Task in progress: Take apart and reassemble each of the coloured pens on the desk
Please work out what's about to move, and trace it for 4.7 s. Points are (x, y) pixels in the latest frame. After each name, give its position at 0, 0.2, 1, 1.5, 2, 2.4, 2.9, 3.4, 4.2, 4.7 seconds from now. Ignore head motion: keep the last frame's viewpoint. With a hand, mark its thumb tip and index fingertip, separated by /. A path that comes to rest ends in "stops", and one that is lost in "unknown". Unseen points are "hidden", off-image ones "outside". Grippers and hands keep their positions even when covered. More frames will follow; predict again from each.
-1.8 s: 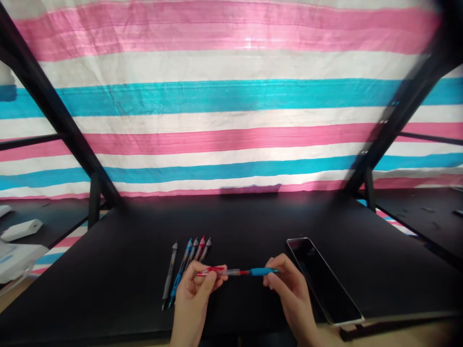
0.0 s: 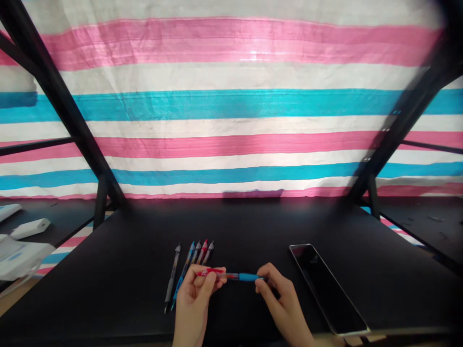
red pen with blue grip: (231, 276) (232, 278) (222, 272) (213, 258) (212, 256) (215, 260) (207, 267) (211, 269) (239, 267) (236, 266)
red pen with red grip: (200, 258) (200, 258) (200, 258) (200, 258) (200, 258) (200, 258) (200, 258) (197, 273) hidden hidden
left hand: (215, 269)/(213, 274) (215, 272)/(213, 272) (219, 240)/(213, 229) (218, 227)/(213, 221) (223, 228)/(220, 223) (230, 230)/(225, 228) (222, 244)/(222, 235) (208, 310)/(218, 263) (251, 295)/(244, 251) (247, 314)/(243, 250)
right hand: (256, 278)/(257, 289) (257, 273)/(267, 301) (273, 266)/(257, 292) (270, 268)/(259, 293) (269, 268)/(258, 292) (269, 266)/(259, 293) (269, 268)/(260, 294) (264, 267)/(258, 293) (307, 282)/(335, 276) (309, 279)/(330, 275)

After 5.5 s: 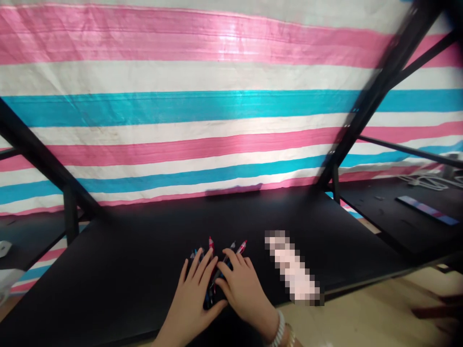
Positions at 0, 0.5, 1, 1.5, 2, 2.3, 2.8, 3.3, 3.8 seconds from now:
red pen with blue grip: (234, 262) (231, 264) (224, 268) (228, 265) (229, 272) (231, 277) (232, 276) (224, 269) (226, 270)
blue pen: hidden (205, 259) (207, 267) (210, 275) (208, 276) (207, 277) (205, 279) (204, 283) (201, 278)
red pen with red grip: (211, 258) (217, 264) (213, 258) (219, 262) (219, 273) (215, 278) (214, 275) (214, 277) (212, 273)
grey pen: (224, 262) (224, 268) (224, 270) (225, 271) (225, 279) (223, 279) (221, 276) (219, 274) (218, 273)
left hand: (222, 297)/(219, 259) (228, 297)/(223, 259) (233, 296)/(221, 254) (222, 314)/(217, 255) (231, 313)/(219, 252) (230, 312)/(221, 260) (215, 241)/(222, 228) (219, 237)/(225, 235) (196, 242)/(201, 231)
right hand: (221, 279)/(215, 265) (221, 286)/(218, 267) (227, 280)/(218, 277) (228, 274)/(223, 258) (208, 237)/(207, 232) (217, 243)/(210, 244) (224, 297)/(229, 260) (203, 320)/(219, 259) (215, 287)/(227, 249)

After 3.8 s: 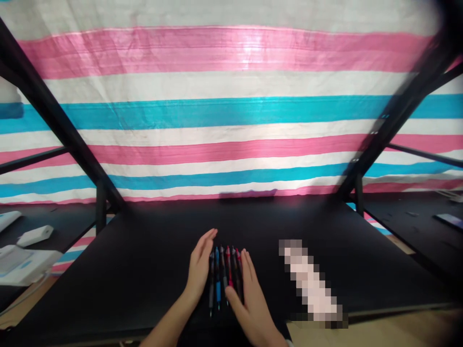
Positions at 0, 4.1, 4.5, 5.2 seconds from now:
grey pen: (211, 281) (219, 276) stops

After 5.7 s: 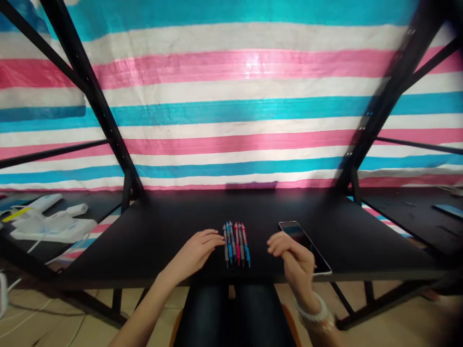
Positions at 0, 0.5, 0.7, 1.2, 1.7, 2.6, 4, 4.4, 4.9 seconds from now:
grey pen: (226, 245) (222, 252) (216, 244) (231, 239) (230, 242) (229, 243) (226, 239) (229, 239) (230, 242)
left hand: (213, 248)/(226, 246) (219, 244)/(223, 246) (211, 235)/(220, 238) (225, 230)/(232, 235) (219, 234)/(216, 233) (218, 235)/(213, 237) (208, 230)/(207, 236) (211, 231)/(210, 236) (214, 232)/(212, 235)
right hand: (280, 246)/(277, 261) (257, 235)/(249, 239) (254, 233)/(247, 233) (246, 237)/(240, 238) (246, 238)/(243, 237) (250, 233)/(248, 242) (265, 231)/(264, 232) (265, 231)/(264, 233) (250, 240)/(249, 237)

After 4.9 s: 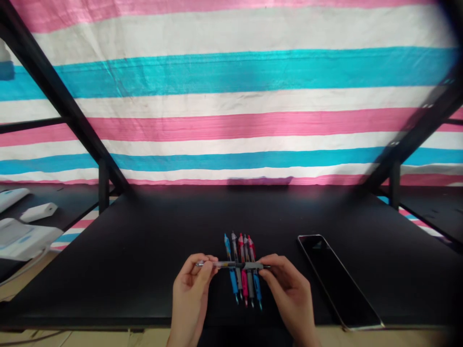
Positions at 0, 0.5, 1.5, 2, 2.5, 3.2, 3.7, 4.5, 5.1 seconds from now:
grey pen: (233, 265) (232, 264) (230, 264) (227, 265) (226, 265) (205, 275) (200, 269) (177, 259) (169, 262)
left hand: (210, 261)/(207, 261) (216, 264)/(212, 259) (213, 262)/(208, 258) (210, 260)/(204, 254) (206, 255)/(204, 246) (195, 241)/(190, 235) (197, 240)/(191, 229) (183, 233)/(180, 225) (196, 248)/(203, 238)
right hand: (262, 269)/(260, 264) (262, 269)/(259, 267) (256, 268)/(253, 259) (257, 267)/(253, 274) (259, 269)/(258, 290) (256, 271)/(252, 270) stops

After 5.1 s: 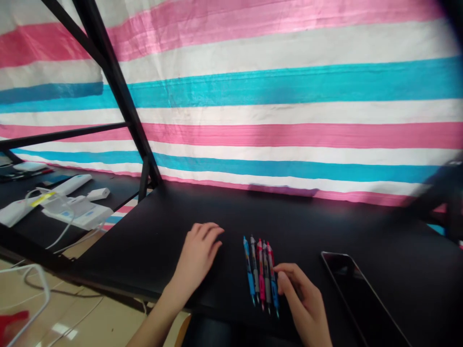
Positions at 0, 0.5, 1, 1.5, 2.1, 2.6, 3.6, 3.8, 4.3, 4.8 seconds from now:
blue pen: (249, 270) (243, 263) (255, 268) (256, 269) (260, 264) (259, 258) (254, 263) stops
left hand: (218, 243)/(225, 235) (237, 256)/(247, 262) (250, 265)/(259, 271) (253, 272)/(259, 275) (259, 264)/(266, 265) (246, 255)/(240, 233) (244, 258)/(240, 258) (244, 258)/(241, 258) (243, 258)/(239, 257) (240, 256)/(236, 255)
right hand: (280, 273)/(273, 275) (284, 270)/(274, 274) (277, 270)/(275, 295) (282, 274)/(273, 291) (289, 272)/(278, 287) (281, 270)/(274, 269) (287, 265)/(284, 285) (288, 265)/(283, 282) (288, 265)/(281, 278) (284, 271)/(282, 270)

